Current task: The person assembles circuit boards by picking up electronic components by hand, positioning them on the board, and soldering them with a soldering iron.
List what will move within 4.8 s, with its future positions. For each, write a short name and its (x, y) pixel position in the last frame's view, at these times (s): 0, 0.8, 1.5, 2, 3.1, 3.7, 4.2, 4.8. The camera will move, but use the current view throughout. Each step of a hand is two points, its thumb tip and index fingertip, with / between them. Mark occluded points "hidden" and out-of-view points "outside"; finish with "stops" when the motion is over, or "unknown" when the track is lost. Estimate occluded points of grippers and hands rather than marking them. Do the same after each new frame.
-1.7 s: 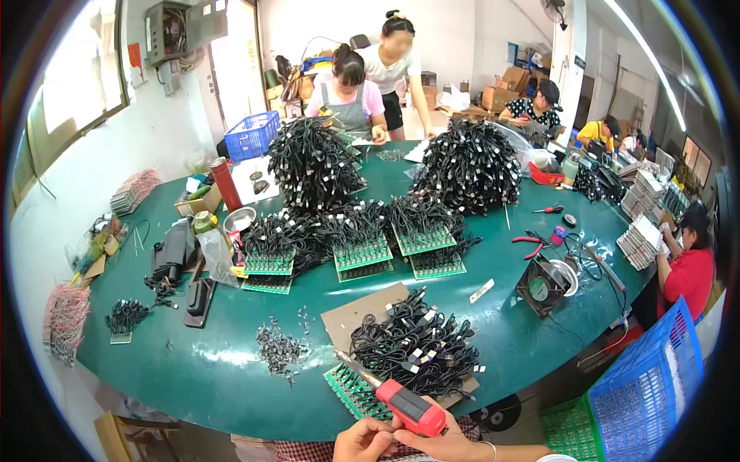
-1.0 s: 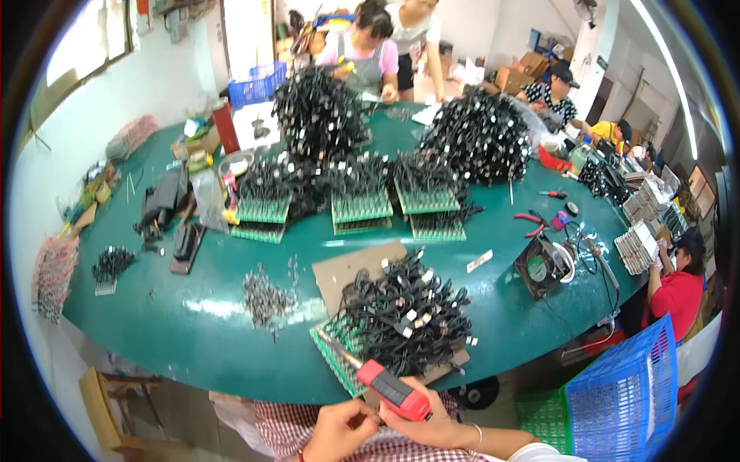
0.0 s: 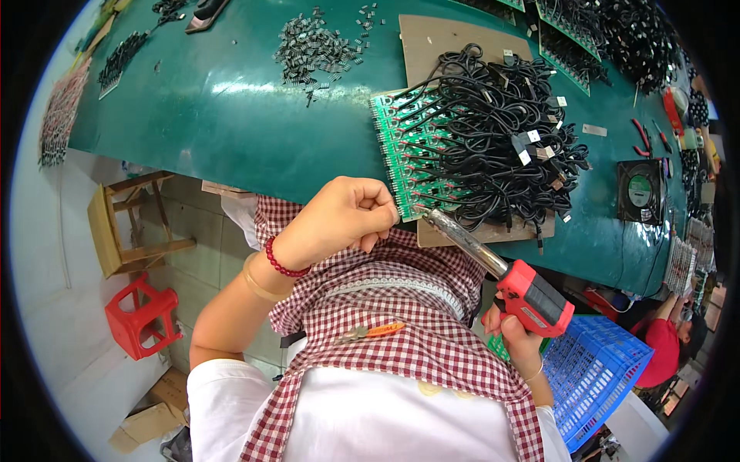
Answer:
red soldering gun: (523, 291) (513, 296) (514, 301) (525, 296) (517, 46) (622, 118) (593, 151) (625, 190)
green circuit board with black USB cables: (439, 150) (439, 150) (439, 150) (439, 150) (429, 175) (444, 144) outside (125, 87)
left hand: (394, 214)/(391, 223) (394, 221)/(390, 226) (398, 216)/(391, 224) (398, 217)/(391, 225) (397, 118)/(409, 110) (402, 108)/(397, 107) unknown
right hand: (500, 322)/(496, 298) (481, 323)/(485, 316) (478, 331)/(482, 320) (500, 325)/(500, 291) (515, 63)/(481, 55) (620, 134)/(599, 116) (590, 161)/(574, 148) (624, 204)/(610, 186)

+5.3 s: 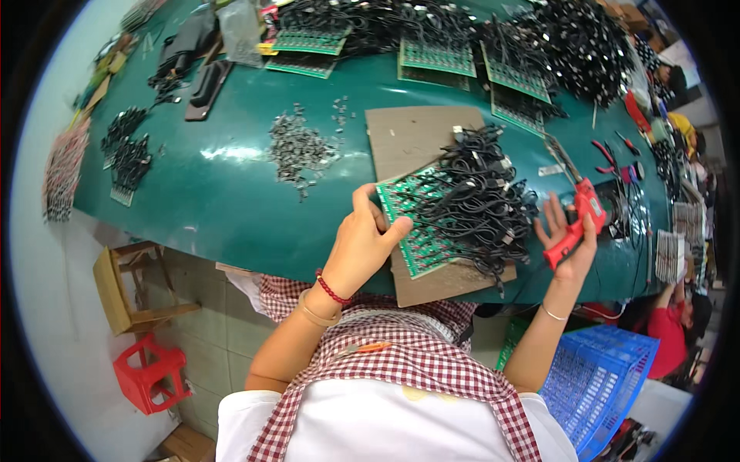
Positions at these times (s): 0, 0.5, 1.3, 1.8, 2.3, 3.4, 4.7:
red soldering gun: (585, 206) (581, 192) (617, 260) (472, 252) (469, 259) (476, 270) (483, 264)
green circuit board with black USB cables: (439, 219) (439, 225) (419, 234) stops
left hand: (402, 222)/(372, 191) (391, 226)/(366, 191) (341, 153)/(331, 150) (422, 288)/(421, 289) (401, 283)/(403, 283) unknown
right hand: (587, 214)/(571, 208) (588, 206)/(567, 198) (614, 274)/(596, 256) (433, 293)/(438, 288) (432, 296)/(441, 269) (457, 300)/(458, 287) (461, 295)/(463, 283)

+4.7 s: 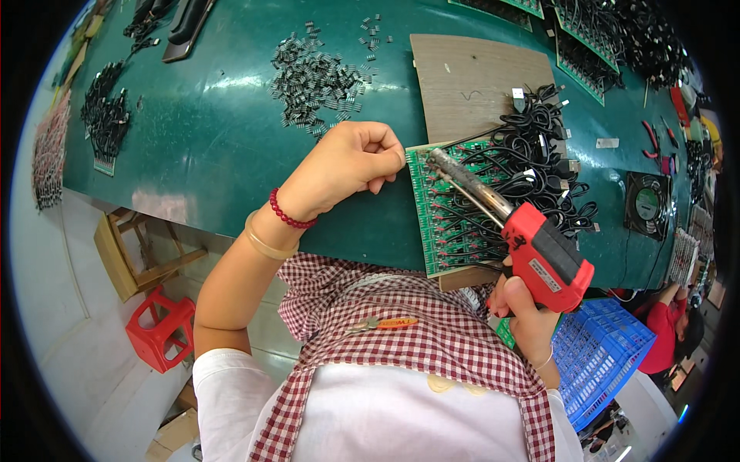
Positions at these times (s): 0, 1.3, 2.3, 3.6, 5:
red soldering gun: (534, 246) (564, 251) (547, 245) (526, 264) (530, 264)
right hand: (506, 279)/(508, 262) (520, 285)/(528, 251) (492, 279)/(507, 240) (497, 292)/(495, 298) (499, 295)/(495, 299)

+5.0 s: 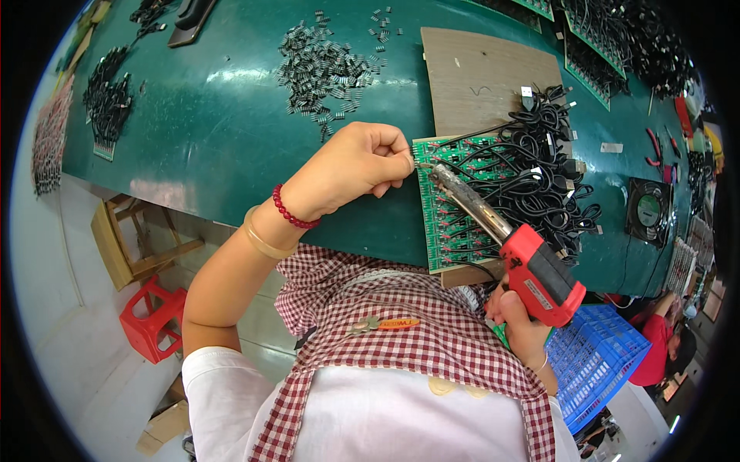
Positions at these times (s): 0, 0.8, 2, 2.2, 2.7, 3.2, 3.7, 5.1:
red soldering gun: (532, 263) (536, 257) (534, 261) (536, 262) (568, 260) (562, 256) (543, 254) (529, 266)
small black electronic component: hidden hidden hidden hidden hidden hidden (483, 288) (416, 173)
right hand: (500, 294)/(496, 298) (503, 286)/(499, 294) (502, 294)/(500, 283) (506, 295)/(510, 272) (534, 290)/(533, 264) (495, 292)/(519, 250) (486, 290)/(495, 273) (501, 295)/(501, 283)

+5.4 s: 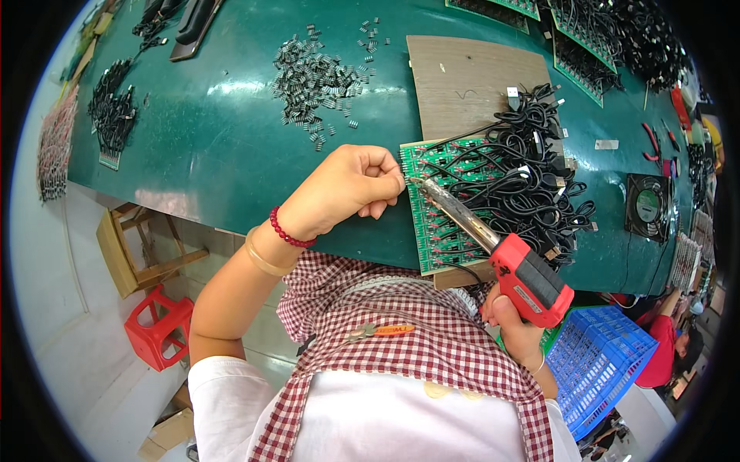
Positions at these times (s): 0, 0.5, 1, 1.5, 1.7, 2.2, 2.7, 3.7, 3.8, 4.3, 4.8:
red soldering gun: (520, 269) (523, 267) (532, 261) (531, 261) (529, 265) (558, 267) (543, 246) (539, 271) (534, 273) (523, 270) (525, 270)
small black electronic component: hidden hidden hidden hidden hidden hidden (483, 295) (404, 191) stops
left hand: (401, 183)/(397, 190) (399, 184)/(398, 190) (398, 184)/(397, 189) (401, 183)/(396, 190) (384, 160)/(375, 160) (349, 128)/(345, 123) (472, 293)/(472, 285) (400, 194)/(396, 200) stops
right hand: (494, 298)/(493, 303) (495, 297)/(493, 299) (506, 294)/(503, 275) (507, 294)/(504, 276) (504, 297)/(504, 277) (527, 298)/(523, 272) (484, 296)/(506, 249) (513, 304)/(509, 274) (507, 304)/(505, 276) (495, 301)/(493, 289) (498, 301)/(499, 281)

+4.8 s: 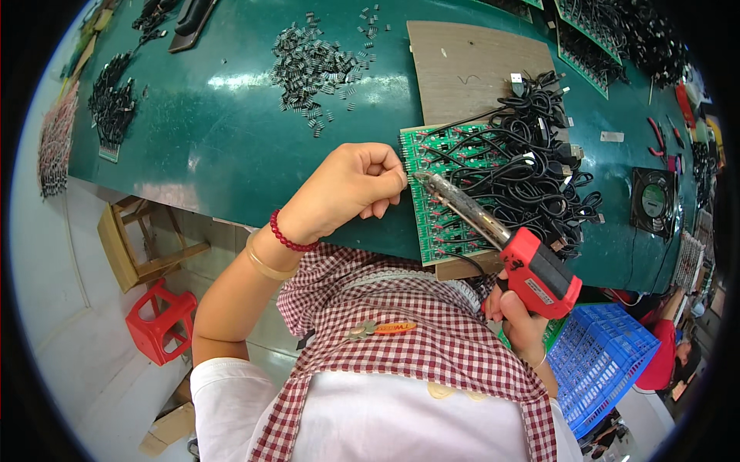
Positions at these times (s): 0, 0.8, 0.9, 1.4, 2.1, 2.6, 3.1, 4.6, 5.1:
red soldering gun: (530, 263) (530, 270) (537, 271) (534, 273) (542, 253) (563, 239) (580, 270) (498, 250) (540, 273)
small black electronic component: hidden hidden hidden hidden hidden hidden hidden (455, 283) (404, 197)
right hand: (501, 295)/(503, 274) (496, 303)/(497, 282) (509, 301)/(507, 278) (501, 303)/(505, 278) (516, 281)/(518, 260) (535, 269)/(536, 248) (553, 295)/(550, 281) (456, 294)/(475, 257) (515, 308)/(515, 269)

